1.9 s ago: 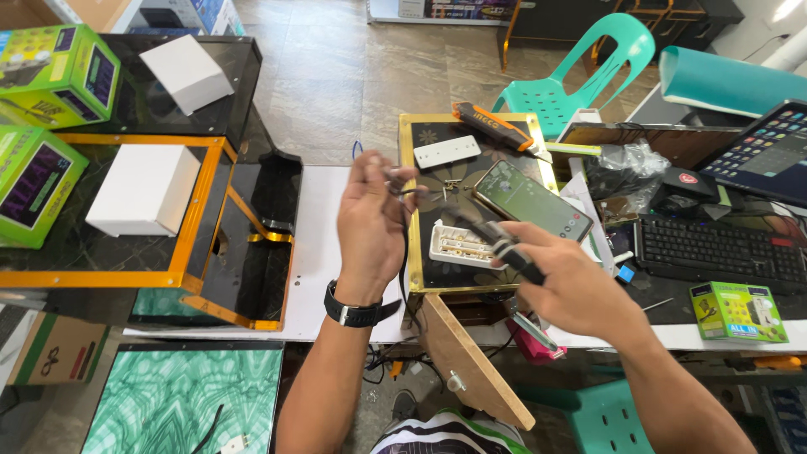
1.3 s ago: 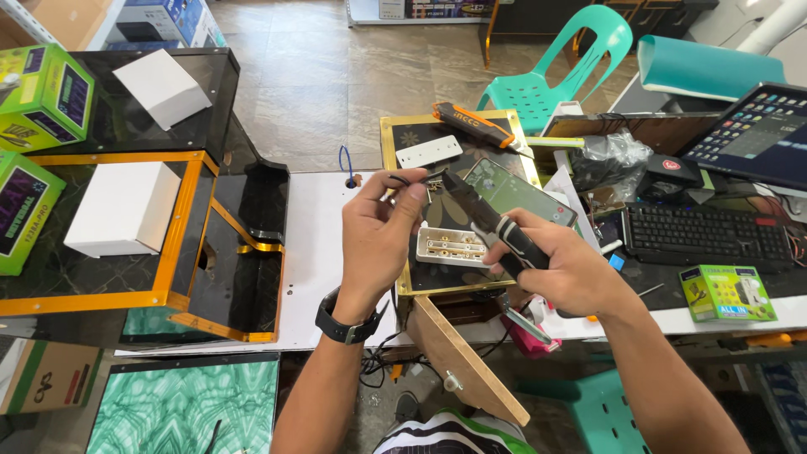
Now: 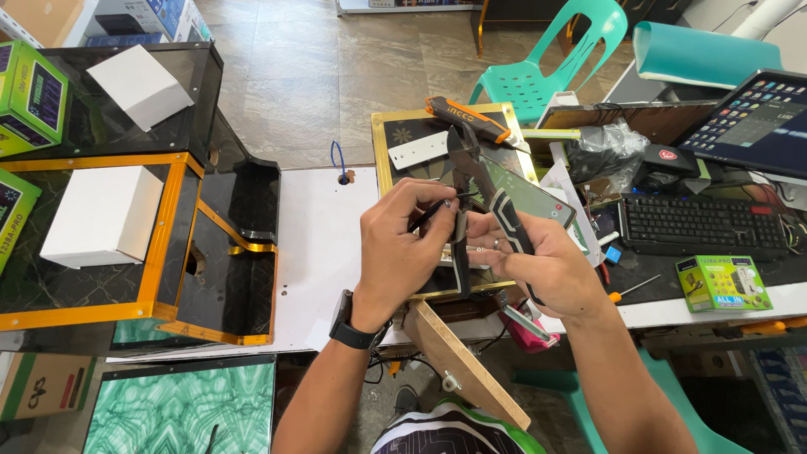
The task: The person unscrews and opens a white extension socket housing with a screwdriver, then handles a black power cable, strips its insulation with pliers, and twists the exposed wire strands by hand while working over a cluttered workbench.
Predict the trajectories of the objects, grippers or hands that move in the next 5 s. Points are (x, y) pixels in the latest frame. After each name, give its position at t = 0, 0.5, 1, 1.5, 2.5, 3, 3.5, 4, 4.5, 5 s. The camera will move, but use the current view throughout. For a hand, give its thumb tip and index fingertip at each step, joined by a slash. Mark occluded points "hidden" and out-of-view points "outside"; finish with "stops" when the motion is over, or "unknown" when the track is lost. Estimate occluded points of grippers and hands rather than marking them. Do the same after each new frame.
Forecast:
black and grey pliers: (477, 199) (471, 194) (460, 195) (469, 184) (516, 160) (499, 173) (475, 190) (464, 192) stops
black power cable: (429, 213) (427, 212) (416, 213) (431, 198) (433, 187) (424, 168) (421, 180) (428, 188) stops
left hand: (452, 201)/(447, 192) (445, 202)/(447, 191) (434, 201)/(439, 189) (463, 218)/(445, 187) (449, 185)/(411, 201) (434, 182)/(437, 173) (427, 187)/(425, 184) (438, 197)/(437, 187) (441, 195)/(438, 189) (450, 194)/(446, 188)
right hand: (503, 264)/(474, 228) (493, 257)/(466, 225) (474, 256)/(461, 234) (489, 251)/(483, 237) (519, 248)/(505, 207) (511, 242)/(491, 206) (495, 247)/(466, 198) (477, 246)/(463, 178) (475, 245)/(473, 187) (473, 245)/(474, 194)

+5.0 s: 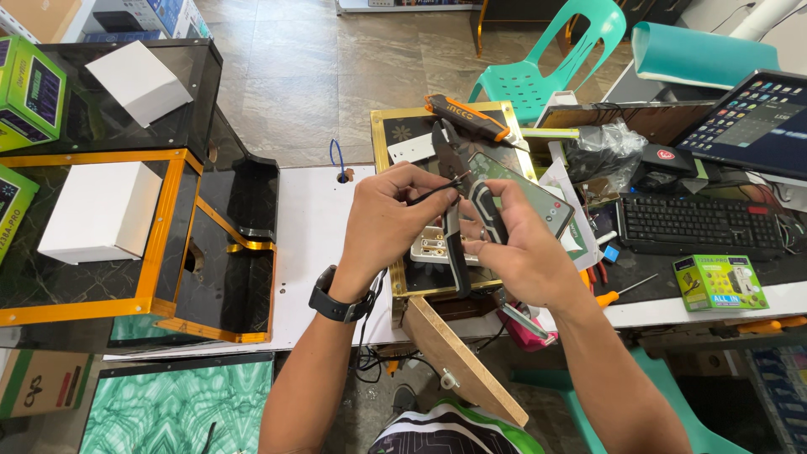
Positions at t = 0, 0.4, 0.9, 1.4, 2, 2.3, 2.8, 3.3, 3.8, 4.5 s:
black and grey pliers: (463, 192) (458, 191) (456, 191) (452, 203) (468, 168) (433, 123) (460, 102) (463, 97) (444, 87) (410, 131)
black power cable: (429, 193) (425, 192) (424, 193) (417, 198) (391, 190) (371, 191) (340, 204) (364, 146) (394, 134) (362, 113)
left hand: (450, 193)/(447, 188) (444, 193)/(438, 190) (442, 195)/(434, 193) (448, 219)/(421, 209) (422, 194)/(403, 203) (367, 194)/(379, 206) (344, 209)/(356, 216) (393, 154)/(373, 151) (414, 152)/(398, 144) (391, 134)/(371, 114)
right hand: (473, 245)/(475, 193) (470, 246)/(468, 193) (470, 241)/(464, 193) (478, 264)/(457, 218) (468, 225)/(456, 195) (448, 169)/(450, 144) (487, 134)/(471, 99) (476, 124)/(473, 93) (462, 113)/(464, 72) (446, 131)/(457, 72)

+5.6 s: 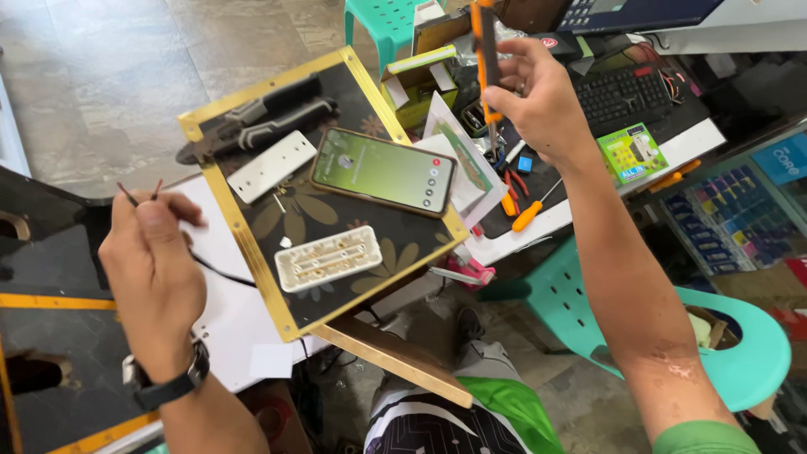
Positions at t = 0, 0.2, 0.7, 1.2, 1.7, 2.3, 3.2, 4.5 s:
black power cable: (141, 204) (209, 255) (463, 295) (537, 255) (569, 220) (553, 200) (549, 219) (445, 260)
orange and black Ingco tool: (487, 61) (527, 84) (520, 155) stops
left hand: (153, 195)/(177, 216) (211, 253)/(233, 283) (459, 309)/(461, 302) (537, 261)/(527, 254) (584, 217)/(576, 212) (572, 203)/(558, 188) (566, 223)/(549, 206) (461, 258)/(434, 244)
right hand: (488, 95)/(495, 49) (522, 115)/(518, 77) (525, 167)/(508, 154) (511, 166)/(495, 162) (507, 164)/(491, 159) (507, 150)/(492, 148) (511, 101)/(504, 93) (460, 247)/(445, 242)

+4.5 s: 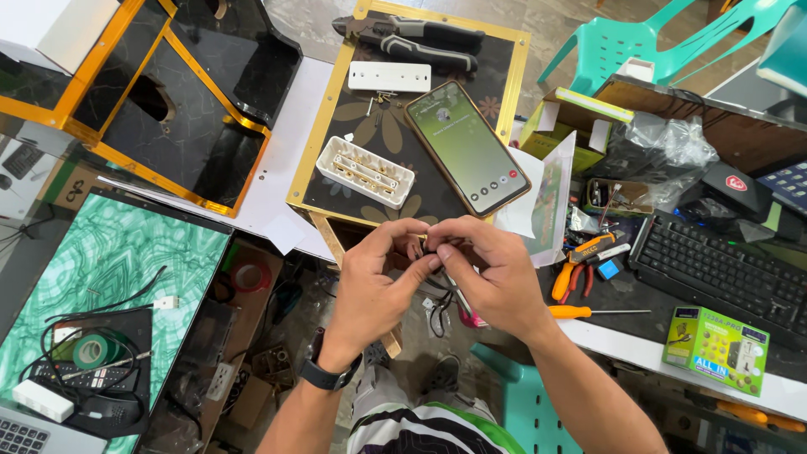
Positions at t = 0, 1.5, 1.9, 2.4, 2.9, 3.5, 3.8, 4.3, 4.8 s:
black power cable: (422, 248) (422, 252) (423, 251) (421, 252) (426, 265) (421, 267) (425, 268) (425, 273) (404, 283)
left hand: (437, 259)/(426, 229) (436, 262)/(421, 235) (435, 262)/(418, 237) (429, 262)/(412, 241) (424, 265)/(418, 258) (414, 270)/(395, 234) (420, 272)/(402, 251) (413, 273)/(390, 237) (403, 283)/(384, 245)
right hand: (444, 250)/(434, 235) (442, 251)/(431, 230) (438, 253)/(427, 236) (434, 252)/(430, 245) (438, 264)/(442, 266) (431, 271)/(436, 268) (436, 263)/(436, 280) (437, 270)/(440, 269) (411, 283)/(409, 278)

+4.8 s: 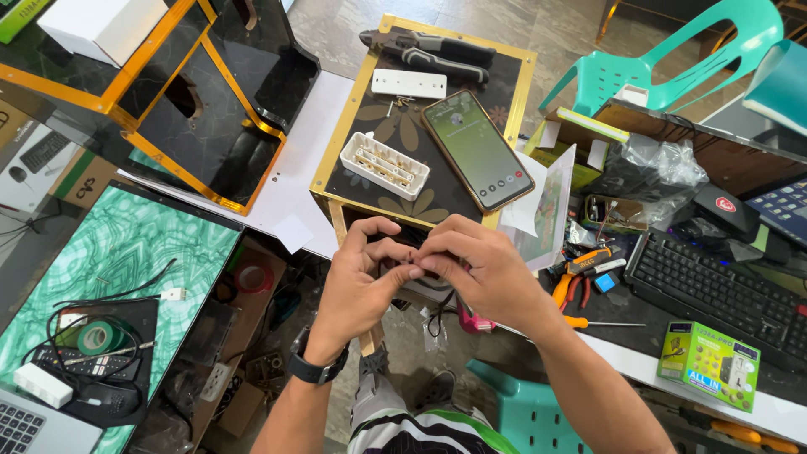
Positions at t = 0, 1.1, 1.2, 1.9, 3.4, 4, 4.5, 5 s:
black power cable: (416, 265) (315, 181) (308, 171) (320, 174) (373, 198) (381, 194) (381, 198) (371, 187)
left hand: (414, 268)/(398, 232) (314, 184)/(328, 175) (306, 178)/(320, 162) (316, 179)/(323, 158) (375, 204)/(379, 198) (378, 198)/(379, 193) (375, 206)/(388, 199) (373, 193)/(380, 190)
right hand: (423, 262)/(422, 257) (396, 97)/(397, 94) (384, 100)/(387, 96) (385, 94)/(386, 90) (380, 211)/(379, 192) (390, 202)/(388, 190) (394, 201)/(384, 194) (379, 195)/(376, 184)

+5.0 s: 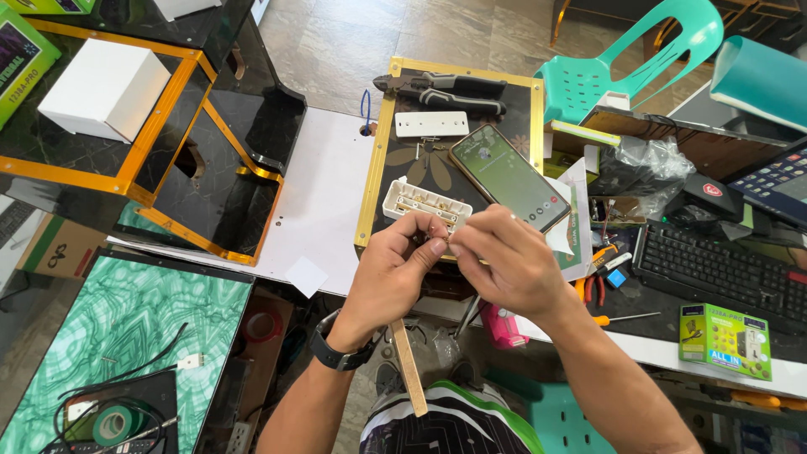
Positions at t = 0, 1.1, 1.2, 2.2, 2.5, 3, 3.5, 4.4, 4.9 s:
black power cable: (444, 237) (449, 219) (447, 231) (419, 215) (430, 206) (444, 205) (456, 203) (501, 188) (508, 185)
left hand: (442, 241)/(447, 237) (442, 224)/(444, 219) (435, 231)/(441, 223) (417, 226)/(422, 214) (434, 217)/(428, 185) (448, 215)/(437, 188) (458, 212)/(445, 192) (503, 203)/(491, 186) (514, 199)/(506, 178)
right hand: (455, 244)/(458, 237) (465, 232)/(460, 218) (462, 241)/(461, 237) (441, 216)/(446, 222) (450, 143)/(451, 141) (449, 140)/(456, 144) (486, 111)/(484, 107) (517, 181)/(507, 175) (520, 181)/(513, 181)

